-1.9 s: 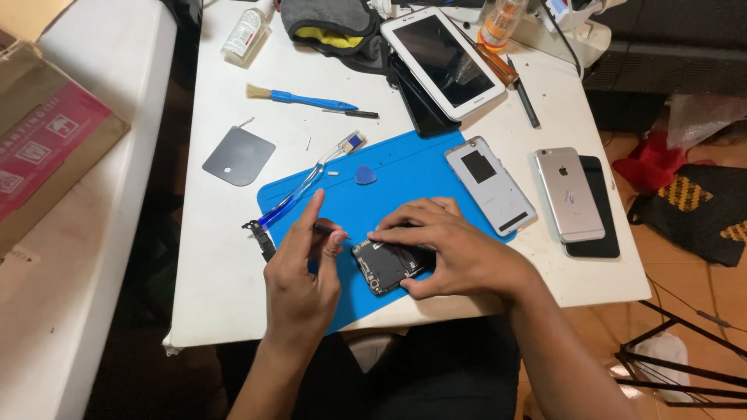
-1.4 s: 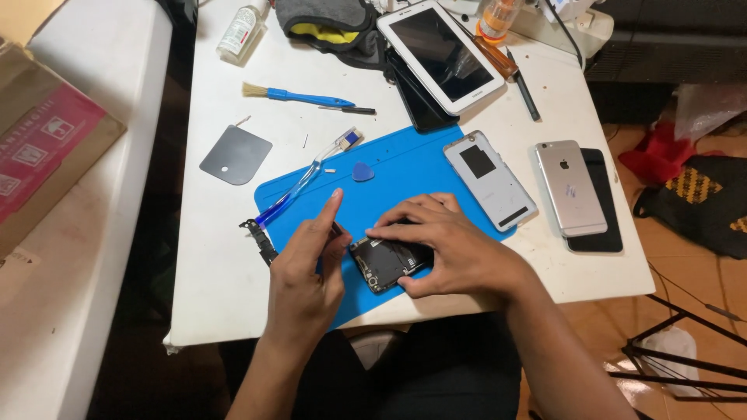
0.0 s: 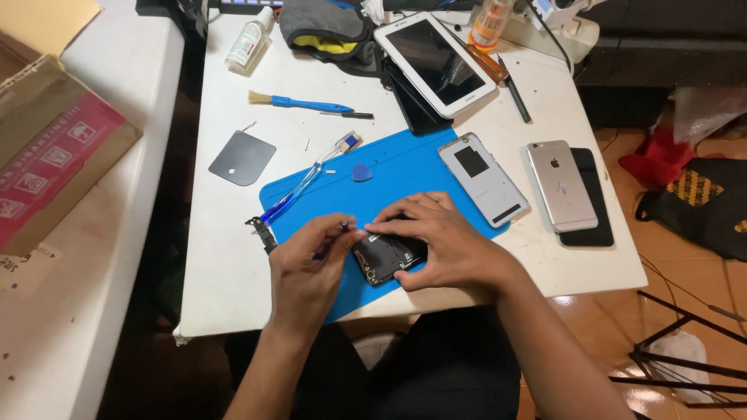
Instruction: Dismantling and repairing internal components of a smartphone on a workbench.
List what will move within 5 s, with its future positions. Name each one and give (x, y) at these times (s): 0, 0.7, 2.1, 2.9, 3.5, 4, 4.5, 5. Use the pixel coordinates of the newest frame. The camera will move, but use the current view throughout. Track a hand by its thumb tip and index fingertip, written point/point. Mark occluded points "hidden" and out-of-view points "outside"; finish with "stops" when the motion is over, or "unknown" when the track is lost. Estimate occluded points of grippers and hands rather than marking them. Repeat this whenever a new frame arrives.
opened black smartphone: (393, 253) (393, 252) (393, 251) (392, 250) (392, 249) (390, 242) (391, 231) (392, 231)
small precision screwdriver: (343, 231) (350, 231) (343, 230) (332, 248) (325, 234) (326, 231) (347, 238) (346, 251)
left hand: (357, 229)/(353, 217) (360, 233)/(365, 207) (352, 234)/(353, 204) (352, 236)/(351, 214) (346, 223)/(334, 221) (336, 228)/(334, 214) (359, 240)/(359, 211) (363, 244)/(369, 217)
right hand: (396, 279)/(374, 234) (396, 278)/(374, 234) (394, 277)/(372, 232) (392, 277)/(370, 230) (392, 274)/(372, 228) (388, 270)/(370, 224) (382, 257)/(372, 215) (381, 256)/(373, 214)

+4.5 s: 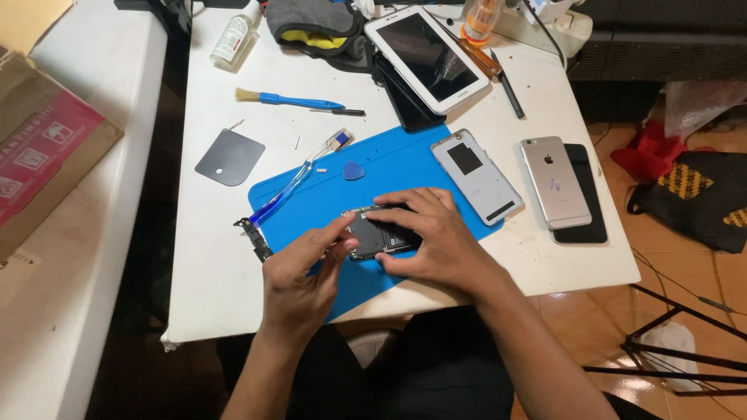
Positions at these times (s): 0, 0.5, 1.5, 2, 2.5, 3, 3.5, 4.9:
small precision screwdriver: (340, 239) (339, 253) (325, 269) (343, 254) (332, 268) (333, 258) (327, 264) (330, 267)
left hand: (353, 242)/(352, 211) (357, 246)/(362, 218) (355, 251)/(363, 228) (369, 254)/(364, 220) (349, 242)/(367, 222) (357, 254)/(356, 230) (356, 249)/(353, 224) (359, 248)/(360, 224)

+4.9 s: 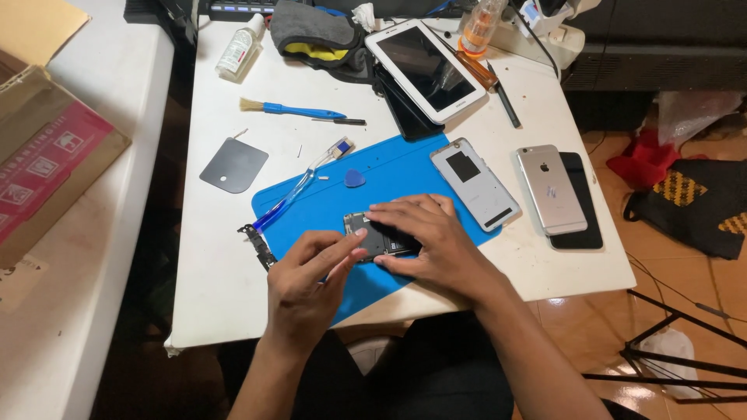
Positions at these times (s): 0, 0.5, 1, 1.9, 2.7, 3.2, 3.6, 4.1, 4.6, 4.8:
opened black smartphone: (386, 234) (387, 235) (385, 234) (385, 238) (384, 256) (382, 244) (383, 244) (378, 236) stops
small precision screwdriver: (330, 272) (336, 260) (335, 263) (310, 251) (312, 244) (346, 231) (332, 237) (321, 246) stops
left hand: (359, 254)/(359, 230) (361, 256)/(360, 238) (365, 258)/(357, 249) (327, 231)/(332, 229) (337, 238)/(332, 222) (332, 238)/(348, 222) (324, 237)/(338, 223) (330, 244)/(343, 227) stops
right hand: (378, 263)/(367, 214) (378, 263)/(367, 216) (367, 267)/(365, 206) (368, 270)/(369, 214) (371, 293)/(368, 260) (363, 277)/(365, 220) (375, 273)/(369, 219) (370, 264)/(367, 210) stops

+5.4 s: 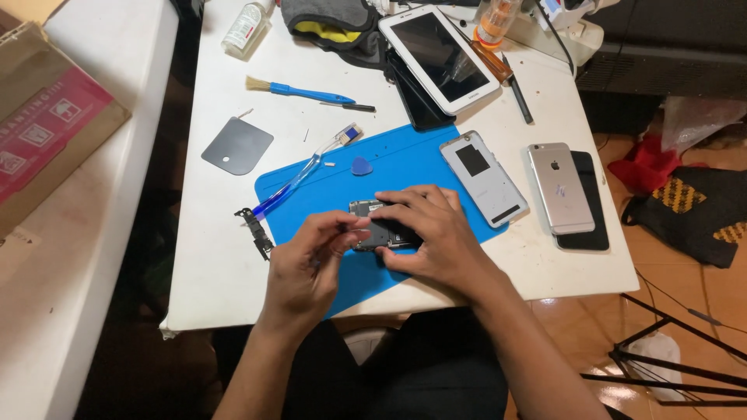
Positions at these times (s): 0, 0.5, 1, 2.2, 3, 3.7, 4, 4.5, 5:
small precision screwdriver: (342, 233) (347, 233) (341, 245) (338, 256) hidden hidden hidden hidden hidden
left hand: (354, 236)/(358, 221) (355, 236)/(369, 221) (359, 239)/(373, 225) (358, 240)/(368, 236) (365, 251)/(372, 214) (359, 264)/(364, 194) (361, 263)/(363, 199) (333, 245)/(353, 195) (337, 238)/(354, 195)
right hand: (377, 249)/(372, 215) (378, 250)/(372, 215) (376, 251)/(371, 216) (375, 249)/(370, 212) (371, 258)/(377, 192) (378, 262)/(378, 199) (379, 258)/(381, 201) (376, 260)/(388, 195) (401, 221)/(389, 202)

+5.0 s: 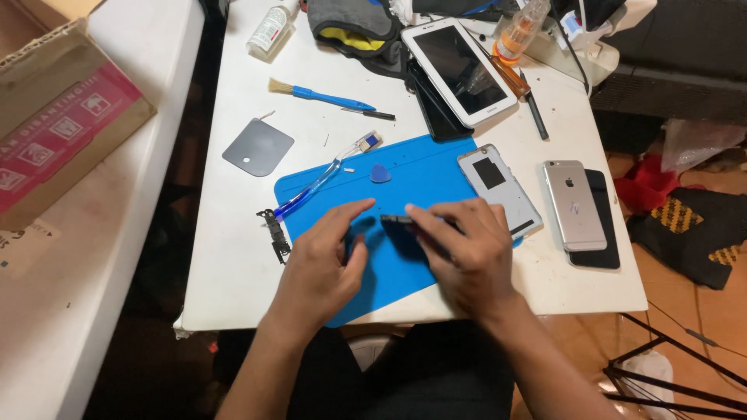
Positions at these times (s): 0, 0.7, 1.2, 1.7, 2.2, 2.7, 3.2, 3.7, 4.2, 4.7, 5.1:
opened black smartphone: (418, 226) (415, 228) (414, 237) (436, 229) (454, 238) (423, 240) (420, 232) (422, 233) (432, 226) (421, 242) (422, 242)
small precision screwdriver: hidden hidden hidden hidden (347, 220) (334, 211) (359, 226) (358, 227) (348, 219) (339, 226) (351, 229)
left hand: (355, 241)/(375, 200) (356, 225)/(373, 208) (378, 241)/(384, 236) (342, 228)/(370, 228) (366, 240)/(387, 217) (334, 233)/(365, 205) (371, 241)/(382, 226) (380, 243)/(383, 231) (361, 234)/(373, 229) (365, 233)/(366, 231) (373, 257)/(383, 227)
right hand: (418, 228)/(409, 209) (398, 251)/(402, 212) (396, 261)/(400, 223) (422, 251)/(431, 208) (480, 212)/(463, 201) (429, 223)/(426, 203) (403, 251)/(421, 204) (409, 251)/(418, 204) (416, 247)/(430, 204) (408, 264)/(414, 220) (408, 263)/(416, 230)

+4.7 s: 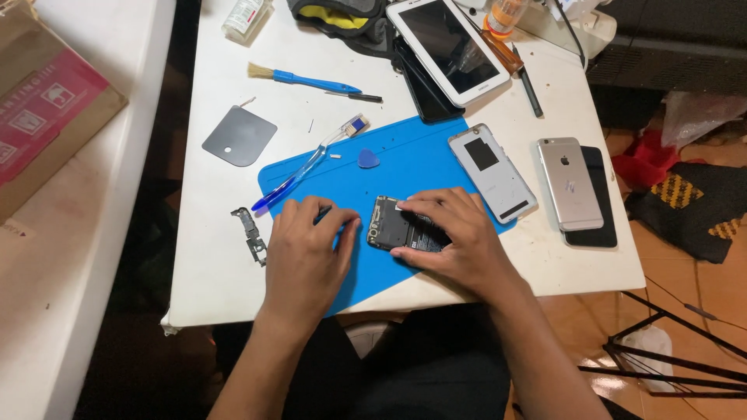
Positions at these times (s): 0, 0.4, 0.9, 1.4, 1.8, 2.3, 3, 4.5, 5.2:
opened black smartphone: (410, 228) (410, 227) (412, 230) (408, 232) (406, 234) (406, 258) (405, 256) (405, 256) (420, 189)
small precision screwdriver: (323, 213) (336, 216) (339, 218) (323, 206) (318, 201) (334, 209) (360, 226) (343, 209) (340, 208)
left hand: (351, 220)/(352, 217) (359, 244)/(369, 213) (357, 235)/(370, 220) (341, 219)/(353, 207) (324, 200)/(333, 169) (348, 217)/(344, 202) (371, 238)/(371, 225) (354, 218)/(355, 197) (352, 221)/(353, 194)
right hand: (396, 250)/(401, 205) (396, 250)/(403, 215) (395, 255)/(409, 228) (392, 257)/(397, 218) (390, 265)/(393, 208) (407, 290)/(375, 239) (403, 304)/(379, 232) (402, 298)/(391, 234) (418, 195)/(427, 184)

